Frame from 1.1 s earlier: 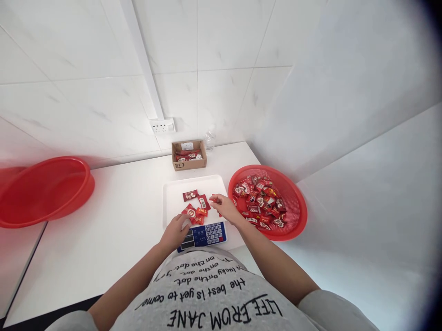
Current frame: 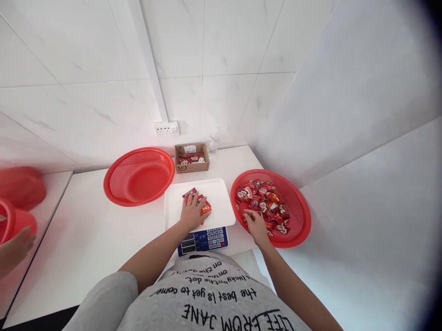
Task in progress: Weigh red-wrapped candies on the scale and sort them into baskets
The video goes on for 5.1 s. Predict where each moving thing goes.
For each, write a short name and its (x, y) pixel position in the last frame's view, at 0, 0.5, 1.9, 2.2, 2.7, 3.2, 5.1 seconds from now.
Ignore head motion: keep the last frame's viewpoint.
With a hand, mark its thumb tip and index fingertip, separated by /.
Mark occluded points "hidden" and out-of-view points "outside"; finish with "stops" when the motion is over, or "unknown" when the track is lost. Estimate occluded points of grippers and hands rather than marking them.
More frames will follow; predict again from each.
dark red candy with white logo: (189, 194) hidden (153, 189) stops
small orange-red candy: (206, 210) (204, 205) (209, 203) (209, 203) (209, 203) (212, 204) (147, 172)
red candy with round emblem: hidden hidden hidden (179, 204) (130, 181) stops
small red candy with gold print: hidden hidden hidden (176, 194) (142, 185) stops
left hand: (209, 212)/(206, 197) (202, 207)/(197, 195) (194, 208)/(193, 197) (179, 194)/(178, 193) (175, 188)/(169, 180) (211, 207)/(211, 202) (190, 215)/(191, 205)
right hand: (245, 214)/(243, 211) (245, 213)/(242, 211) (245, 214)/(242, 212) (245, 214)/(242, 212) (245, 214)/(242, 212) (245, 213)/(242, 212) (243, 198)/(245, 189)

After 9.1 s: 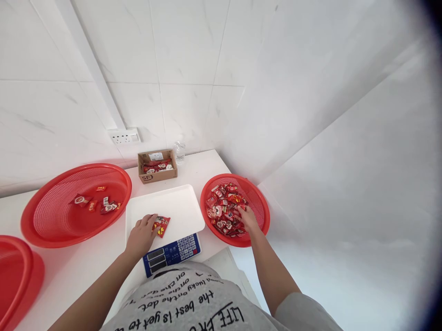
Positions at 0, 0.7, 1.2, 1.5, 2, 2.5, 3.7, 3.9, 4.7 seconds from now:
red square candy with white lettering: hidden (186, 232) (183, 216) stops
long thin red candy: hidden (174, 231) (150, 218) (165, 221) (165, 219) hidden (145, 220) stops
left hand: (157, 225)/(157, 216) (177, 232)/(177, 238) (151, 217)/(154, 215) (156, 219)/(158, 222) (155, 217)/(154, 220) (159, 225)/(156, 211) (170, 238)/(170, 223) (170, 238)/(170, 223) (162, 234)/(162, 221)
right hand: (238, 206)/(236, 204) (177, 237)/(176, 230) (180, 233)/(177, 218) (169, 226)/(172, 213) (169, 223)/(174, 225) (211, 209)/(209, 209) unknown

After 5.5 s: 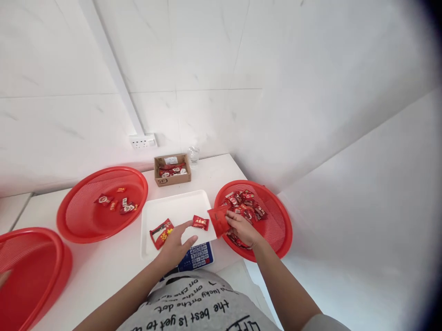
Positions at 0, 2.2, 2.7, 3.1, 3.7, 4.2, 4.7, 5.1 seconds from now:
red and yellow snack packet: (163, 235) (173, 233) (170, 234) hidden hidden hidden hidden hidden
red square candy with white lettering: (200, 222) (200, 222) (200, 226) (182, 232) (182, 226) (183, 226) (186, 226) (182, 224)
flat plain red packet: (220, 220) (174, 213) stops
left hand: (194, 235)/(194, 222) (177, 242)/(177, 228) (203, 243)/(205, 228) (188, 243)/(190, 234) (185, 227)/(180, 212) (181, 230)/(178, 214) stops

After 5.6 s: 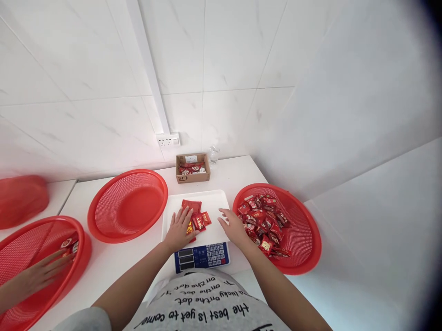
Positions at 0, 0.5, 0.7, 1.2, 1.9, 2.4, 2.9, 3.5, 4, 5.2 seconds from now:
red and yellow snack packet: (189, 227) (202, 224) (200, 227) (200, 225) (200, 222) (195, 223) (157, 203) (150, 207) stops
red square candy with white lettering: (198, 222) (198, 222) (198, 222) (207, 217) (204, 212) (204, 212) (204, 212) (210, 211) (172, 209) hidden
flat plain red packet: (191, 207) (190, 204) (190, 204) (182, 216) (180, 217) hidden hidden (137, 212) stops
small bright red candy: (206, 218) (206, 218) (206, 218) (206, 218) (206, 218) (206, 218) (206, 218) (184, 215) (171, 213) (143, 209)
left hand: (197, 230)/(192, 210) (208, 223)/(202, 205) (205, 237)/(211, 214) (210, 220)/(200, 203) (204, 226)/(194, 208) (196, 224)/(195, 221) (160, 202)/(156, 199) (210, 218)/(214, 205) (174, 209)/(178, 207) (154, 208)/(154, 204)
right hand: (220, 218)/(217, 210) (236, 231)/(237, 220) stops

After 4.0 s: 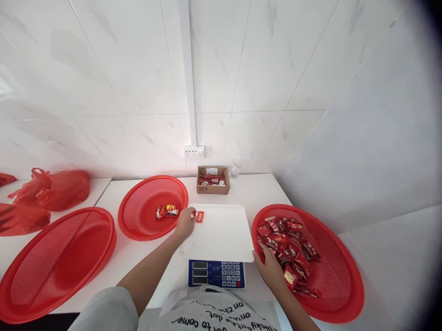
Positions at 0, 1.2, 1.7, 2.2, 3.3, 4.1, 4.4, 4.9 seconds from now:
small bright red candy: (200, 217) (172, 210) hidden hidden hidden (172, 218) stops
left hand: (194, 216)/(198, 214) (176, 212)/(176, 208) (161, 215)/(160, 209) (170, 223)/(177, 210) (180, 212)/(177, 204) (207, 243)/(206, 230) (209, 245)/(209, 232) (213, 242)/(211, 225)
right hand: (255, 251)/(257, 242) (255, 252)/(257, 244) (255, 252)/(258, 244) (255, 252)/(258, 245) (261, 245)/(258, 241) unknown

